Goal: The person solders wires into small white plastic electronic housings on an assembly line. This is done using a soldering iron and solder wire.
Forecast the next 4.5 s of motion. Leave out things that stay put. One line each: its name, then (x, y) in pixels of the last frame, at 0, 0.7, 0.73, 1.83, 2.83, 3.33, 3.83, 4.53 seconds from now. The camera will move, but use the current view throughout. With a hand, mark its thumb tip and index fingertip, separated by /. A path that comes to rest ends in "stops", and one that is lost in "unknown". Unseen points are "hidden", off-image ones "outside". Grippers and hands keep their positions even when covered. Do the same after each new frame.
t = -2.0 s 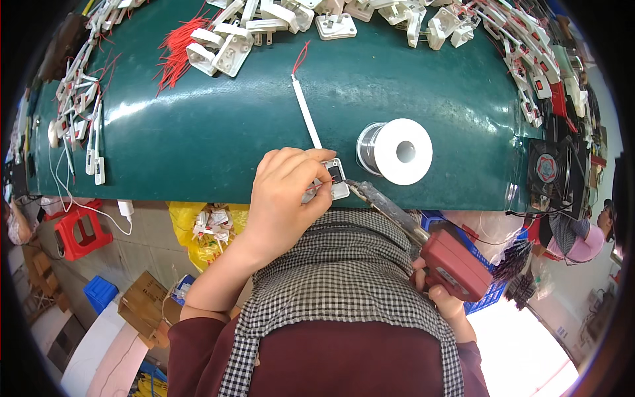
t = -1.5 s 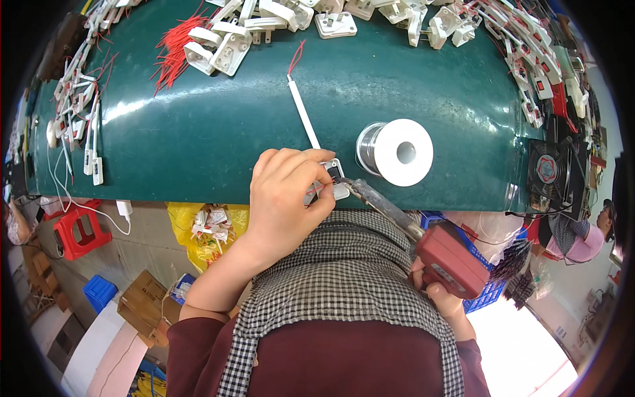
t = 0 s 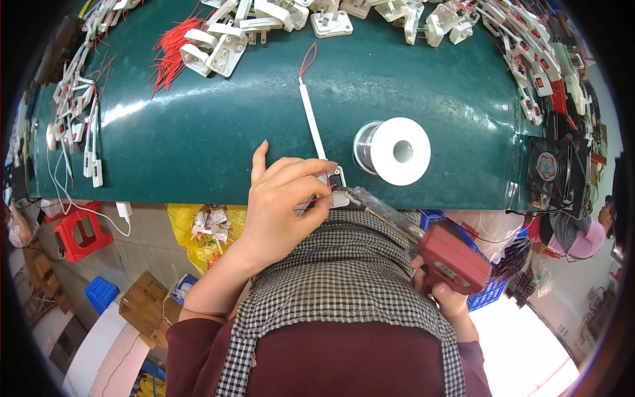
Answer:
red soldering gun: (442, 252) (442, 255) (442, 256) (543, 306) (582, 248) (545, 64) hidden hidden
white wired lamp assembly with stem: (331, 186) (331, 187) (331, 188) (305, 181) (190, 229) hidden hidden hidden
left hand: (320, 197)/(321, 200) (320, 200)/(319, 202) (320, 200)/(319, 202) (301, 201)/(308, 168) (173, 227)/(167, 223) (176, 215)/(171, 210) (404, 45)/(414, 40) (388, 144)/(389, 113)
right hand: (429, 291)/(427, 236) (430, 294)/(424, 238) (431, 294)/(425, 239) (526, 316)/(535, 285) (561, 272)/(581, 228) (515, 73)/(565, 67) unknown

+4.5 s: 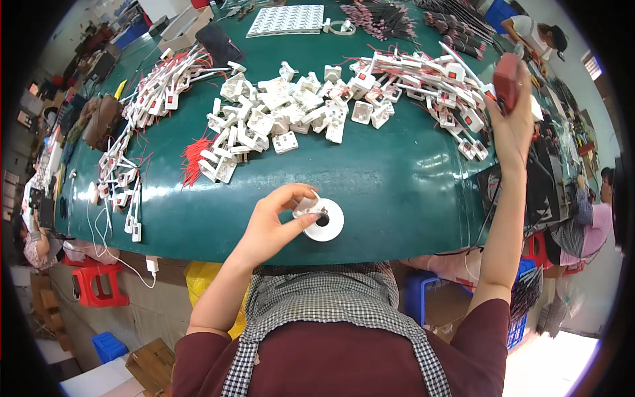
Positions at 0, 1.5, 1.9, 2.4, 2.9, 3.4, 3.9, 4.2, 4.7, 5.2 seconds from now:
red soldering gun: (508, 79) (392, 171) (380, 183) (348, 197) (354, 191) (398, 211) (426, 299) (419, 289) (412, 287) (412, 286)
white plastic plug base: (308, 208) hidden hidden (319, 217) (321, 224) stops
white switch housing with stem and red wires: (488, 93) (316, 222) (307, 228) (289, 236) (292, 226) (301, 225) (308, 229) (310, 232) stops
left hand: (312, 218)/(311, 199) (322, 236)/(329, 194) (331, 245)/(314, 205) (310, 242)/(309, 241) (309, 227)/(308, 224) (312, 224)/(310, 221) stops
right hand: (490, 94)/(520, 63) (350, 234)/(388, 148) (343, 226)/(384, 156) (326, 237)/(358, 168) (336, 219)/(364, 169) (363, 237)/(389, 192) (394, 322)/(396, 305) (388, 312)/(395, 291) (381, 311)/(400, 272) (377, 314)/(398, 276)

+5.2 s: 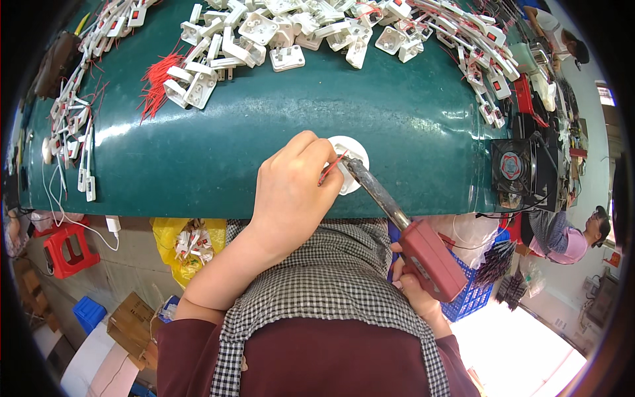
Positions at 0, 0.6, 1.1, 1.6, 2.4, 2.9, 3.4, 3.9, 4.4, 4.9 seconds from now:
red soldering gun: (425, 249) (421, 143) (379, 140) (467, 203) (460, 241) (456, 243) (471, 247) (475, 235) (577, 261) (512, 58)
white plastic plug base: (345, 167) (347, 166) (346, 164) (341, 166) (345, 165) (345, 165) (346, 165) (345, 163) (299, 158) (171, 238)
white switch housing with stem and red wires: (323, 177) (317, 171) (315, 163) (309, 166) (319, 168) (318, 168) (319, 167) (320, 165) (273, 175) (166, 255)
left hand: (328, 166)/(324, 161) (326, 163)/(326, 157) (331, 173)/(332, 166) (332, 176)/(331, 170) (332, 184)/(331, 178) (334, 182)/(330, 179) (334, 182)/(330, 179) (330, 181)/(329, 175) (297, 186)/(295, 149) (183, 245)/(157, 221)
right hand: (385, 277)/(408, 235) (368, 188)/(397, 119) (338, 185)/(382, 113) (423, 226)/(445, 177) (443, 273)/(446, 226) (433, 272)/(445, 227) (436, 274)/(452, 236) (464, 268)/(457, 223) (535, 286)/(573, 236) (507, 72)/(524, 43)

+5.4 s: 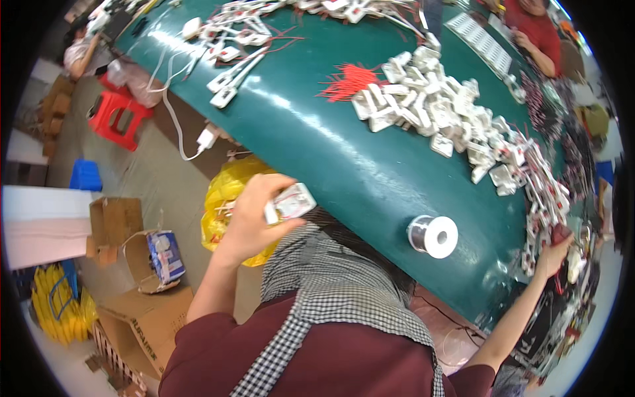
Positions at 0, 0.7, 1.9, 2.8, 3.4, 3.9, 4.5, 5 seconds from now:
red soldering gun: (560, 235) (551, 299) (510, 336) (487, 249) (472, 247) (477, 252) (478, 232) (487, 298)
white plastic plug base: (501, 177) (502, 174) (428, 232) (440, 233) (440, 233) (440, 233) (434, 236) (431, 237)
white switch housing with stem and red wires: hidden (532, 289) (481, 297) (437, 248) (432, 246) (420, 242) (418, 219) (410, 235)
left hand: (294, 220)/(287, 184) (485, 178)/(497, 173) (415, 232)/(421, 220) (443, 240)/(452, 234) (437, 243)/(449, 231) (426, 253)/(422, 249) (425, 227)/(426, 224) (417, 233)/(421, 232)
right hand: (547, 240)/(571, 229) (529, 299)/(565, 300) (484, 308)/(506, 314) (437, 255)/(500, 240) (429, 247)/(497, 243) (428, 256)/(501, 245) (441, 236)/(494, 225) (447, 301)/(485, 277)

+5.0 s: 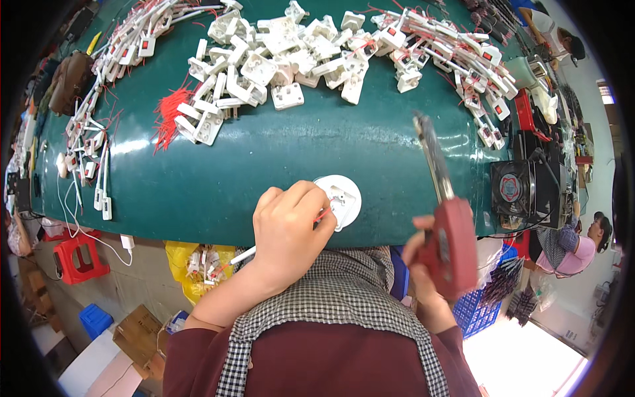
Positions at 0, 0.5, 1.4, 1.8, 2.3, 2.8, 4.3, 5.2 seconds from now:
red soldering gun: (451, 233) (429, 279) (419, 277) (449, 262) (417, 272) (410, 273) (381, 184) (438, 243)
right hand: (398, 264)/(437, 205) (396, 308)/(416, 266) (386, 304)/(413, 260) (432, 298)/(431, 244) (388, 301)/(413, 252) (381, 300)/(405, 259) (333, 218)/(385, 170) (390, 275)/(422, 226)

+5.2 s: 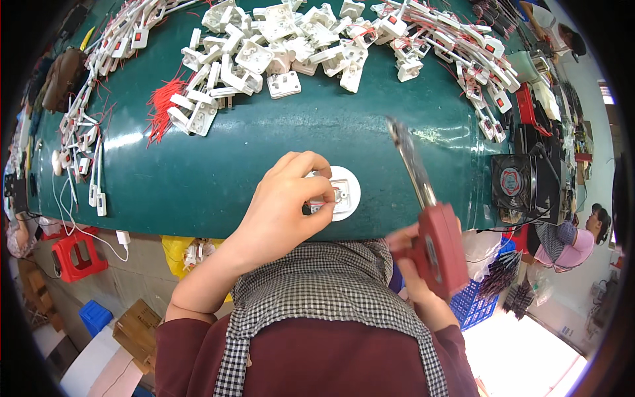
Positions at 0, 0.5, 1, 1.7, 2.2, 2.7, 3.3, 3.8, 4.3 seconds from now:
red soldering gun: (440, 238) (453, 279) (447, 272) (469, 271) (502, 280) (540, 287) (436, 44) (382, 2) (517, 148)
white plastic plug base: (335, 195) (340, 193) (341, 194) (340, 193) (320, 187) (326, 188) (168, 209) hidden hidden
white switch housing with stem and red wires: (312, 205) (317, 210) (320, 211) (319, 209) (292, 200) (296, 198) (156, 224) hidden hidden
white switch housing with stem and red wires: (391, 27) (391, 27) (391, 27) (391, 27) (391, 27) (391, 27) (391, 27) (357, 15) (487, 140)
left hand: (327, 205)/(327, 201) (334, 206)/(333, 203) (331, 207)/(331, 205) (329, 207)/(328, 205) (313, 198)/(309, 196) (313, 196)/(311, 192) (178, 221)/(158, 193) (181, 256)/(171, 246) (207, 110)/(201, 98)
right hand: (390, 270)/(423, 221) (422, 305)/(432, 276) (421, 300)/(435, 255) (441, 302)/(447, 258) (481, 291)/(495, 259) (527, 280)/(543, 269) (426, 68)/(455, 29) (384, 33)/outside (488, 149)/(539, 142)

